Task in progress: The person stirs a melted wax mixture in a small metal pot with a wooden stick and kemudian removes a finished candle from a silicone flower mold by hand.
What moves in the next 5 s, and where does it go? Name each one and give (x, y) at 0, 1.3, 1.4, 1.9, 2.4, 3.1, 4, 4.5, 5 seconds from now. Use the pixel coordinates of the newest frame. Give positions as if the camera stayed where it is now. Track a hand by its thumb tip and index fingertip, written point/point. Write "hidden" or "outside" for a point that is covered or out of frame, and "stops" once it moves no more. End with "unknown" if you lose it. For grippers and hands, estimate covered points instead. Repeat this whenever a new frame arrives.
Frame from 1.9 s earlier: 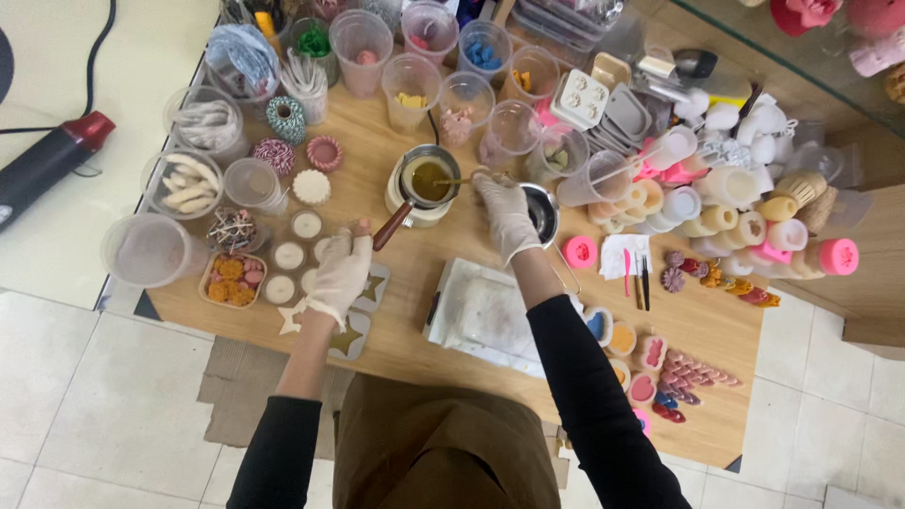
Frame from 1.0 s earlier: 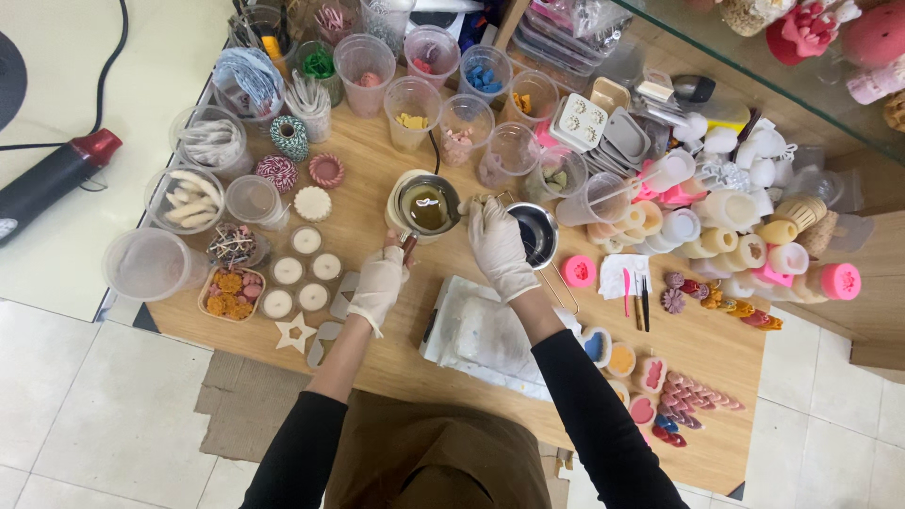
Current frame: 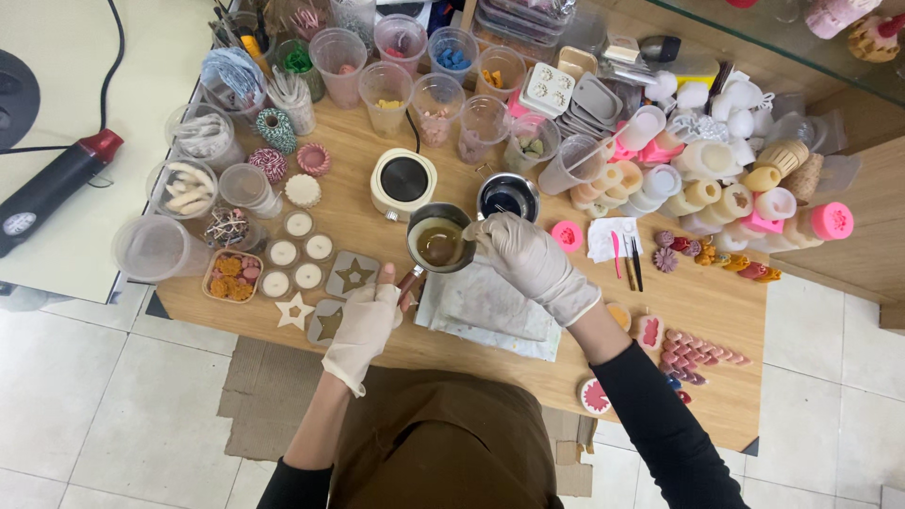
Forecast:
small metal pot with wooden handle: (438, 240) (449, 238) (448, 243) (452, 258) (454, 256) (467, 260) (481, 265) (491, 285) (499, 285)
wooden stirring stick: (462, 238) (469, 233) (467, 247) (472, 259) (485, 268) (496, 254) (509, 263) (527, 276) (520, 284)
left hand: (389, 267)/(402, 310) (400, 273)/(414, 316) (404, 280)/(414, 315) (401, 307)/(413, 331) (403, 306)/(414, 331) (412, 292)/(423, 335) (427, 289)/(435, 334) (441, 300)/(443, 341) (457, 309)/(454, 319)
right hand: (477, 242)/(476, 234) (490, 218)/(481, 225) (488, 238)/(479, 238) (497, 253)/(487, 253) (510, 257)/(500, 264) (530, 250)/(518, 255) (533, 261)/(524, 263) (554, 285)/(547, 287) (543, 287)/(535, 289)

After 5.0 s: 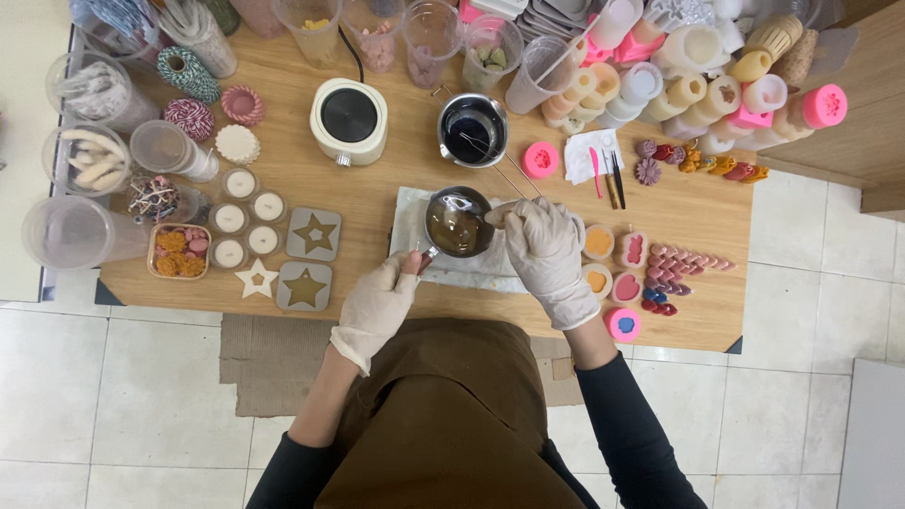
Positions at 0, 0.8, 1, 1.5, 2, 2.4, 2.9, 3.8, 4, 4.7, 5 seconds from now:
wooden stirring stick: (484, 219) (477, 224) (474, 221) (472, 219) (478, 210) (474, 204) (474, 206) (477, 211) (472, 216) (470, 226) (460, 220)
left hand: (417, 256)/(419, 266) (540, 472)/(508, 389) (517, 382)/(484, 296) (414, 272)/(396, 257) (390, 237)/(398, 277) (390, 235)/(397, 279) (390, 236)/(397, 281) (391, 236)/(398, 285) stops
right hand: (509, 219)/(501, 223) (492, 216)/(487, 218) (489, 217)/(488, 220) (483, 210)/(482, 216) (494, 204)/(490, 208) (491, 203)/(486, 205) (496, 200)/(491, 204) (491, 205)/(487, 208) (483, 205)/(483, 212) (487, 209)/(481, 220) (479, 213)/(468, 220)

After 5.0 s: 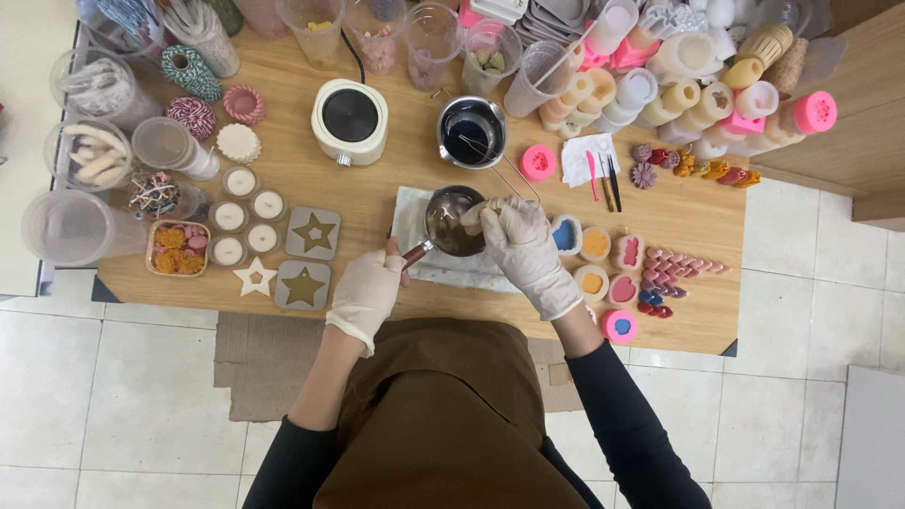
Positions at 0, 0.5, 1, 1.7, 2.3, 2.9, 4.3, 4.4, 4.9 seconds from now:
wooden stirring stick: (464, 221) (468, 210) (470, 205) (469, 199) (468, 208) (470, 212) (479, 204) (477, 206) (473, 210)
right hand: (482, 213)/(471, 220) (488, 203)/(482, 206) (476, 186)/(474, 196) (488, 181)/(485, 189) (479, 194)/(477, 203) (480, 201)/(478, 211) (492, 205)/(487, 209) stops

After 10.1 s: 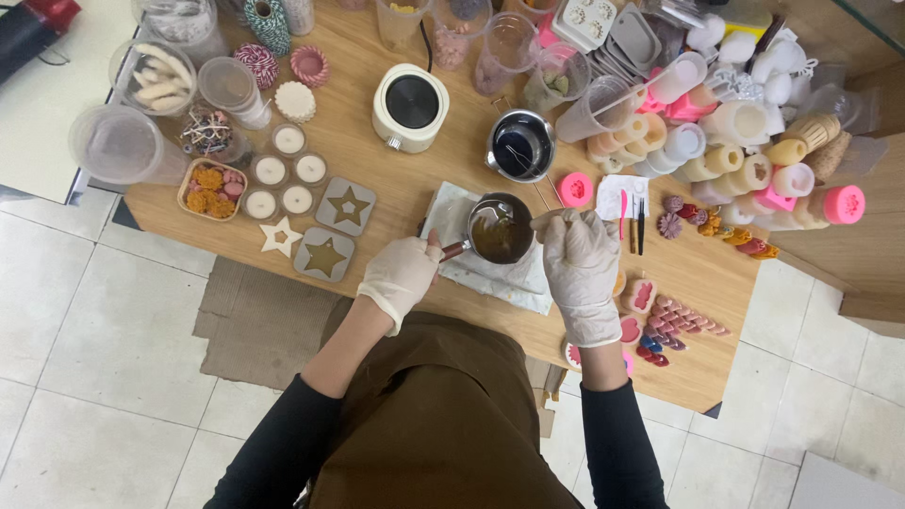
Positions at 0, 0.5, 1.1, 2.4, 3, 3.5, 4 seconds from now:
wooden stirring stick: (530, 225) (525, 224) (523, 226) (532, 217) (525, 223) (524, 218) (543, 212)
right hand: (551, 220)/(540, 228) (545, 222)/(536, 229) (538, 221)/(532, 229) (556, 216)/(543, 220) (542, 220)/(536, 224) (540, 214)/(531, 219) (561, 209)/(555, 217)

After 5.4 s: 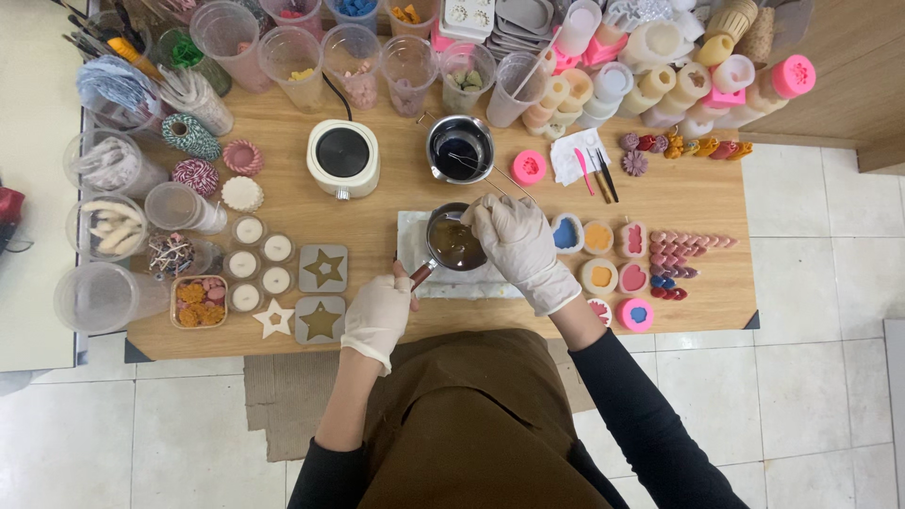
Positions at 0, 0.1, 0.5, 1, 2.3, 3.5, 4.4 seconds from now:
right hand: (479, 213)/(476, 220) (473, 214)/(471, 219) (466, 227)/(465, 229) (472, 212)/(468, 221) (477, 203)/(472, 213) (472, 209)/(467, 219) (481, 207)/(475, 220)

